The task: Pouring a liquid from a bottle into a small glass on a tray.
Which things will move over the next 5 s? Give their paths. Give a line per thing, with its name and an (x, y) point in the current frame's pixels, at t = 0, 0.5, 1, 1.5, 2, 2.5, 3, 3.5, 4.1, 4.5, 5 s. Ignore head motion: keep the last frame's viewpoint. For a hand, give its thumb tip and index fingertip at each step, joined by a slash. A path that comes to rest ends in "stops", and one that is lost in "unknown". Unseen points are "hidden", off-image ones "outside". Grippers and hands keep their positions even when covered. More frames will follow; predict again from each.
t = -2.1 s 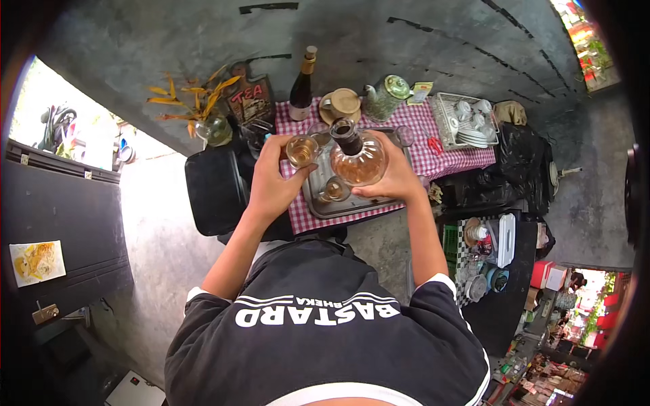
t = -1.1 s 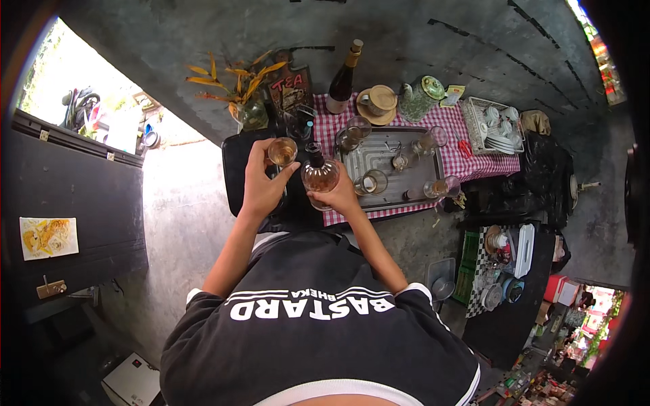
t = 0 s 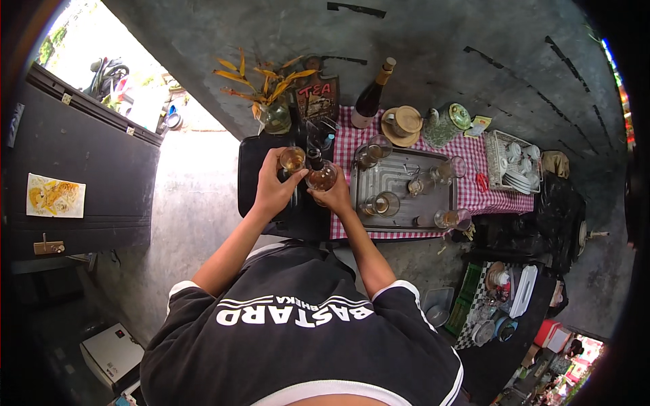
clear bottle of amber liquor: (321, 175) (325, 179) (330, 191) stops
small shot glass: (291, 160) (293, 160) (293, 158) (296, 160) (312, 164) (379, 184) (456, 194) (474, 190) (487, 182) (488, 185) (484, 187)
tall glass mug with handle: (449, 170) (449, 170) (449, 170) (449, 170) (449, 170) (449, 170) (449, 170) (449, 170) (449, 170) (439, 166) (431, 167)
left hand: (304, 171)/(294, 153) (304, 170)/(294, 153) (305, 169)/(295, 150) (307, 172)/(297, 152) (321, 178)/(315, 155) (384, 203)/(384, 175) (450, 207)/(453, 183) (471, 201)/(471, 180) (457, 190)/(449, 168) (440, 180)/(430, 166) (431, 180)/(422, 167)
right hand: (308, 191)/(333, 162) (312, 194)/(335, 165) (319, 208)/(340, 178) (330, 212)/(342, 186) (362, 203)/(366, 204) (401, 206)/(403, 195) (457, 212)/(465, 183) (472, 203)/(478, 179) (482, 192)/(488, 174) (482, 192)/(487, 177) (479, 194)/(484, 179)

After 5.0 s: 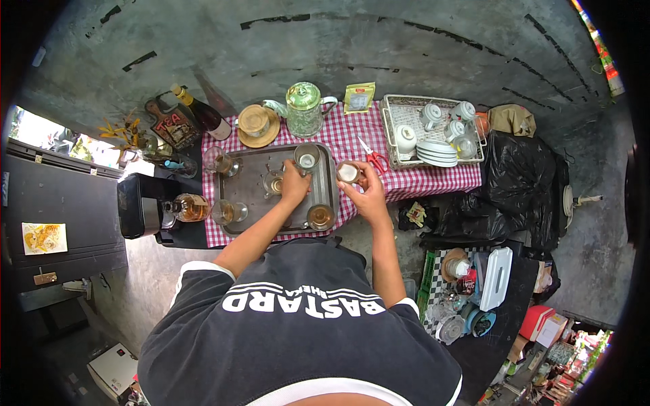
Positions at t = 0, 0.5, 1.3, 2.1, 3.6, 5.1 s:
small shot glass: (347, 173) (348, 168) (344, 155) (280, 164) (223, 158) (198, 167)
tall glass mug with handle: (307, 158) (308, 156) (312, 144) (269, 145) (214, 167) (200, 175)
left hand: (309, 174)/(296, 162) (308, 168)/(306, 170) (305, 147)/(306, 151) (255, 152)/(256, 153) (203, 170)/(201, 169) (189, 175)/(192, 177)
right hand: (339, 182)/(348, 162) (338, 178)/(346, 159) (336, 165)/(344, 146) (275, 183)/(279, 151) (224, 177)/(224, 145) (197, 183)/(190, 150)

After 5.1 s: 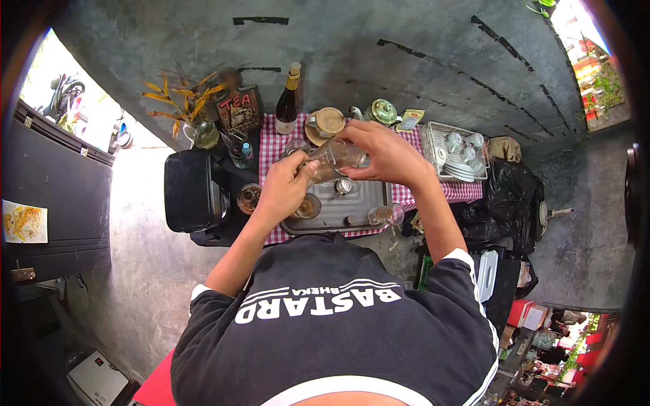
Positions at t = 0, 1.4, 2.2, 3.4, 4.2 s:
small shot glass: (350, 155) (294, 164) (301, 166) (376, 169) (417, 174)
tall glass mug with handle: (325, 163) (281, 173) (284, 171) (355, 175) (393, 176)
left hand: (314, 162)/(309, 165) (267, 169)/(267, 183) (275, 172)/(277, 185) (343, 175)/(339, 184) (385, 178)/(378, 183)
right hand: (345, 171)/(340, 137) (295, 181)/(283, 149) (305, 182)/(291, 151) (381, 182)/(376, 157) (419, 185)/(417, 163)

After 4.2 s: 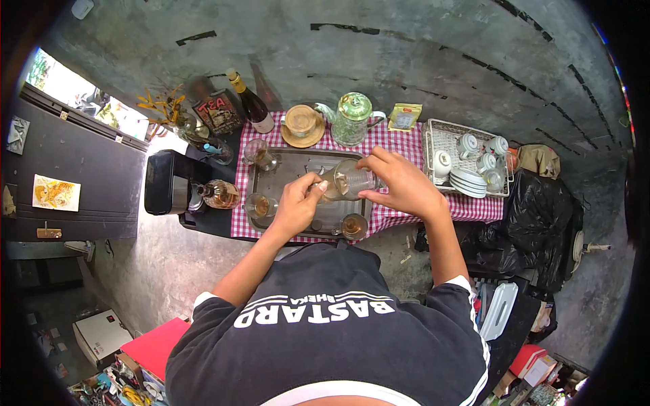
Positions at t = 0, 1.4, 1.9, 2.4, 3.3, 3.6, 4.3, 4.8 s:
small shot glass: (361, 182) (397, 198) (388, 192) (386, 198) (374, 198) (376, 198) (330, 196) (283, 201)
tall glass mug with handle: (338, 182) (362, 164) stops
left hand: (325, 184)/(319, 189) (350, 172)/(352, 177) (348, 174)/(351, 177) (346, 170)/(350, 172) (344, 165)/(344, 168) (343, 168)/(340, 167) (314, 194)/(322, 185) (279, 196)/(285, 186)
right hand: (363, 196)/(362, 167) (393, 208)/(402, 188) (383, 203)/(393, 184) (380, 208)/(391, 187) (367, 207)/(375, 190) (370, 208)/(378, 190) (326, 210)/(332, 185) (275, 217)/(284, 191)

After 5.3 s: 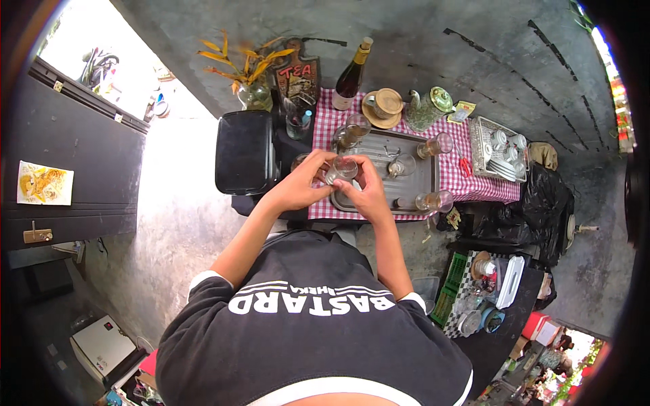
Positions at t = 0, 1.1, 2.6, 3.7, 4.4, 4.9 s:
clear bottle of amber liquor: (300, 162) (310, 167) (311, 171) (310, 173) (309, 174) (305, 175)
small shot glass: (342, 171) (273, 139) (273, 141) (271, 148) (269, 148) (264, 147)
left hand: (330, 186)/(338, 159) (283, 153)/(272, 134) (284, 156)/(272, 137) (282, 160)/(269, 145) (280, 160)/(267, 146) (276, 158)/(262, 143)
right hand: (335, 182)/(344, 159) (306, 182)/(319, 145) (301, 189)/(317, 156) (301, 190)/(320, 157) (299, 192)/(315, 158) (292, 192)/(314, 158)

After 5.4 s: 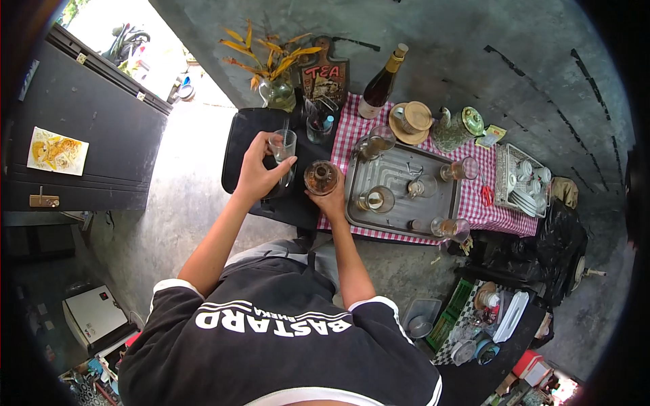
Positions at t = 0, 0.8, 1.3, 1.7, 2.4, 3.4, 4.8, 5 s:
clear bottle of amber liquor: (322, 179) (341, 186) (386, 189) (434, 193) (488, 188) (498, 188) (505, 192) (504, 192)
small shot glass: (282, 145) (290, 150) (315, 152) (356, 154) (445, 172) (464, 186) (458, 193) (456, 192)
left hand: (293, 160)/(281, 142) (301, 165)/(290, 147) (325, 171)/(315, 144) (366, 175)/(357, 146) (444, 191)/(446, 161) (460, 200)/(469, 172) (454, 206)/(462, 177) (453, 206)/(459, 177)
right hand: (306, 192)/(333, 164) (324, 212)/(350, 171) (372, 216)/(397, 164) (419, 228)/(436, 169) (485, 221)/(494, 164) (504, 209)/(505, 164) (516, 215)/(513, 168) (516, 215)/(513, 169)

